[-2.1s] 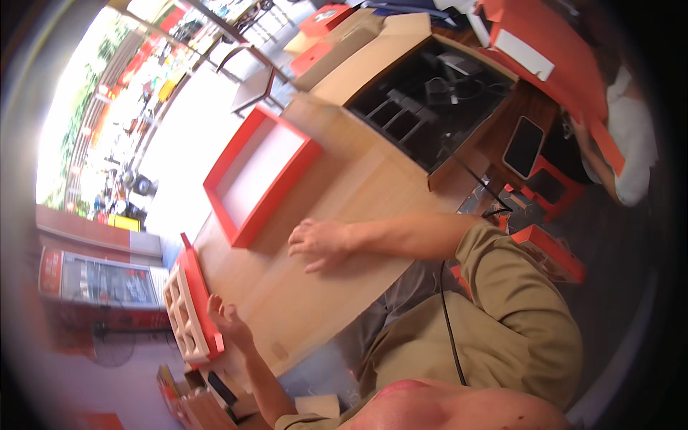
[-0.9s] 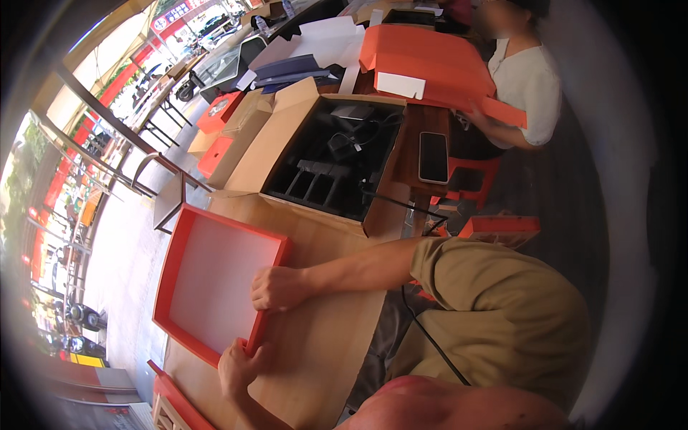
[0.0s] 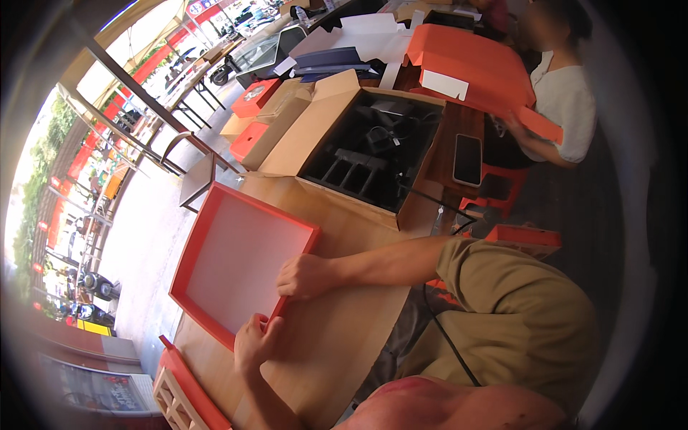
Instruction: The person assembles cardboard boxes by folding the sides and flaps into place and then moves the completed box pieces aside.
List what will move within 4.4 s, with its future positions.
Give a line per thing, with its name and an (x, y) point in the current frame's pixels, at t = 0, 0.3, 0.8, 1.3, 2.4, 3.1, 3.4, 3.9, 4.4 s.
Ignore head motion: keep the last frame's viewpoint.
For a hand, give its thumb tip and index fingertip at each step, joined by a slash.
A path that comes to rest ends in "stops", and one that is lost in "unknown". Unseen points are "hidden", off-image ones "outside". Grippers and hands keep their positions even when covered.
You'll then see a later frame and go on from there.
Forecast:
red cardboard box tray with white interior: (243, 263) (240, 261) (244, 263) (238, 262) (237, 261) (243, 267) (251, 268) (258, 272) (255, 272)
left hand: (274, 320)/(266, 328) (273, 326)/(264, 326) (268, 313)/(262, 333) (272, 315)/(263, 329) (272, 330)/(260, 331) (269, 331)/(263, 333) (270, 332)/(265, 336) (276, 338)/(273, 338) (274, 337)/(271, 338)
right hand: (293, 298)/(291, 292) (291, 297)/(289, 292) (293, 296)/(291, 291) (294, 296)/(294, 291) (289, 301)/(291, 293) (289, 304)/(288, 294) (294, 308)/(288, 296) (294, 279)/(307, 269) (284, 290)/(299, 275)

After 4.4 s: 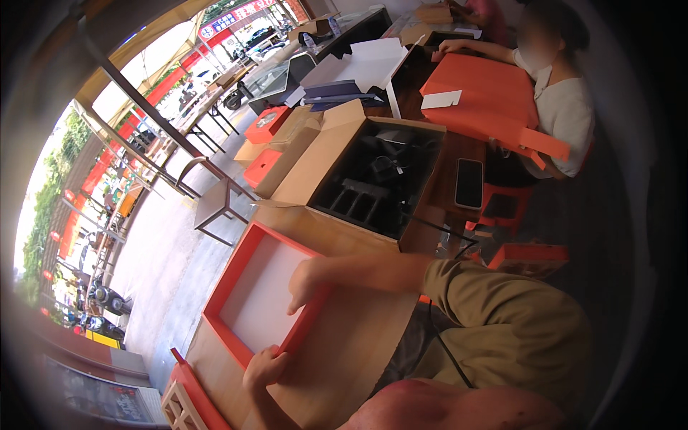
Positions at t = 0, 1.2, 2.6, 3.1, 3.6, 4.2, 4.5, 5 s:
red cardboard box tray with white interior: (268, 295) (260, 297) (258, 300) (263, 297) (260, 293) (254, 294) (257, 288) (259, 293)
left hand: (285, 356)/(282, 356) (272, 362)/(269, 363) (281, 354)/(277, 356) (267, 343)/(260, 340) (257, 336)/(253, 340) (263, 361)/(244, 350) (272, 338)/(264, 332) (295, 405)/(300, 395)
right hand: (295, 312)/(310, 297) (285, 317)/(293, 310) (303, 313)/(291, 316) (289, 247)/(287, 245) (303, 347)/(297, 324) (297, 293)/(292, 286) (296, 324)/(292, 313) (287, 305)/(301, 297)

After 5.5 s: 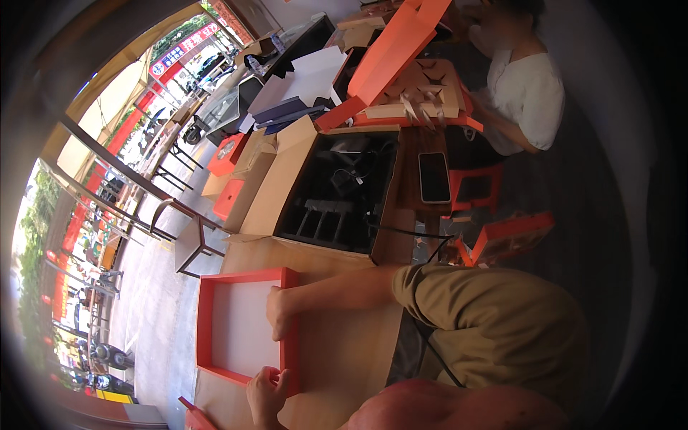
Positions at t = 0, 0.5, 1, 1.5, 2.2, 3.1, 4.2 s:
red cardboard box tray with white interior: (246, 329) (251, 332) (233, 331) (233, 331) (235, 327) (234, 336) (237, 340)
left hand: (286, 371)/(278, 378) (304, 384)/(289, 380) (265, 372)/(248, 375) (264, 379)/(266, 377) (254, 378)/(248, 373) (257, 386)/(248, 381) (258, 372)/(264, 385)
right hand: (279, 335)/(288, 324) (285, 347)/(291, 330) (267, 331)/(249, 327) (272, 333)/(266, 336) (279, 308)/(277, 307) (281, 303)/(278, 301) (256, 334)/(231, 314)

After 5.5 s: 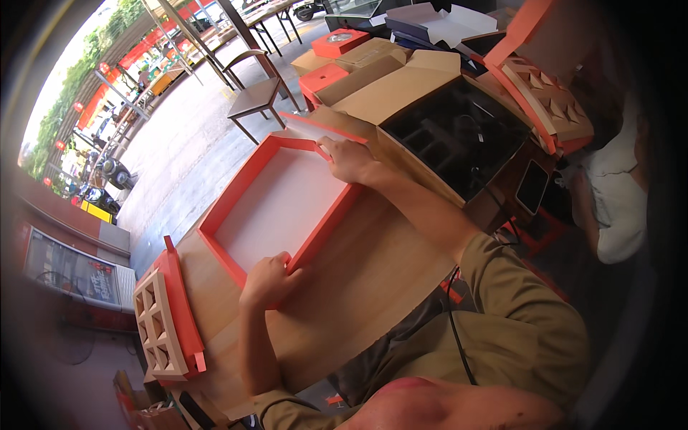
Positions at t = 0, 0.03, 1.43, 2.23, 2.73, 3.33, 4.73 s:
red cardboard box tray with white interior: (283, 206) (282, 206) (288, 216) (298, 221) (297, 221) (298, 218) (282, 207)
left hand: (302, 270)/(285, 269) (302, 270)/(285, 270) (314, 288)/(309, 278) (324, 296)/(322, 285) (324, 295)/(321, 286) (326, 294)/(323, 284) (312, 272)/(300, 259)
right hand: (335, 164)/(324, 144) (335, 163)/(324, 144) (330, 160)/(328, 143) (332, 167)/(321, 150) (334, 167)/(327, 149) (334, 163)/(318, 142) (307, 228)/(300, 219)

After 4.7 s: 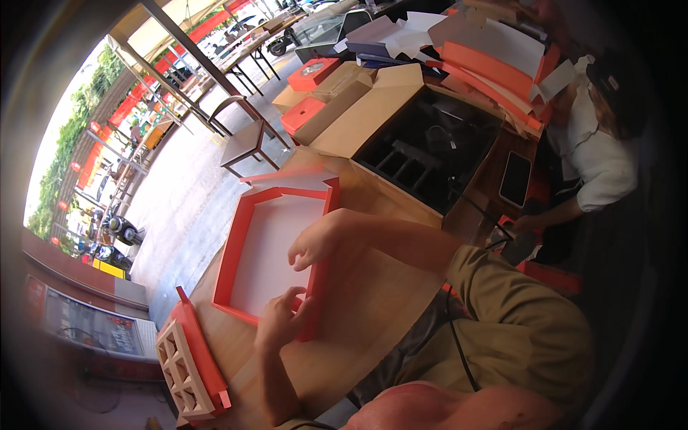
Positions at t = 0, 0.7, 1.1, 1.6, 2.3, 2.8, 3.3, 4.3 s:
red cardboard box tray with white interior: (276, 250) (267, 241) (269, 244) (270, 245) (265, 242) (270, 241) (274, 237) (281, 242)
left hand: (313, 306)/(302, 295) (295, 299)/(291, 284) (278, 314)/(277, 308) (296, 312)/(285, 312) (286, 311)/(287, 307) (288, 315)/(286, 315) (290, 306)/(272, 296) (309, 312)/(308, 311)
right hand: (301, 266)/(296, 258) (326, 285)/(317, 275) (327, 275)/(327, 260) (304, 282)/(333, 257) (301, 274)/(325, 259) (303, 275)/(324, 257) (311, 278)/(315, 257) (342, 282)/(338, 282)

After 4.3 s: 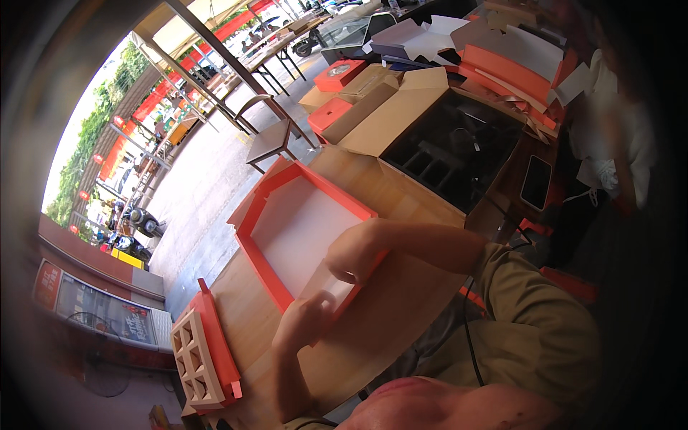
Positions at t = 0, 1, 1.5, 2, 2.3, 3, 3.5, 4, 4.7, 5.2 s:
left hand: (330, 307)/(329, 306) (383, 303)/(375, 282) (374, 289)/(354, 268) (373, 290)/(353, 269) (369, 296)/(361, 283) (383, 307)/(378, 285) (381, 306)/(380, 284) (380, 303)/(374, 279) (381, 304)/(371, 277) (375, 297)/(369, 276)
right hand: (365, 278)/(360, 278) (344, 240)/(338, 236) (354, 238)/(340, 228) (353, 238)/(343, 234) (350, 240)/(335, 230) (348, 243)/(333, 231) (350, 252)/(344, 250) (348, 284)/(359, 278) (346, 283)/(353, 272) (349, 297)/(332, 286)

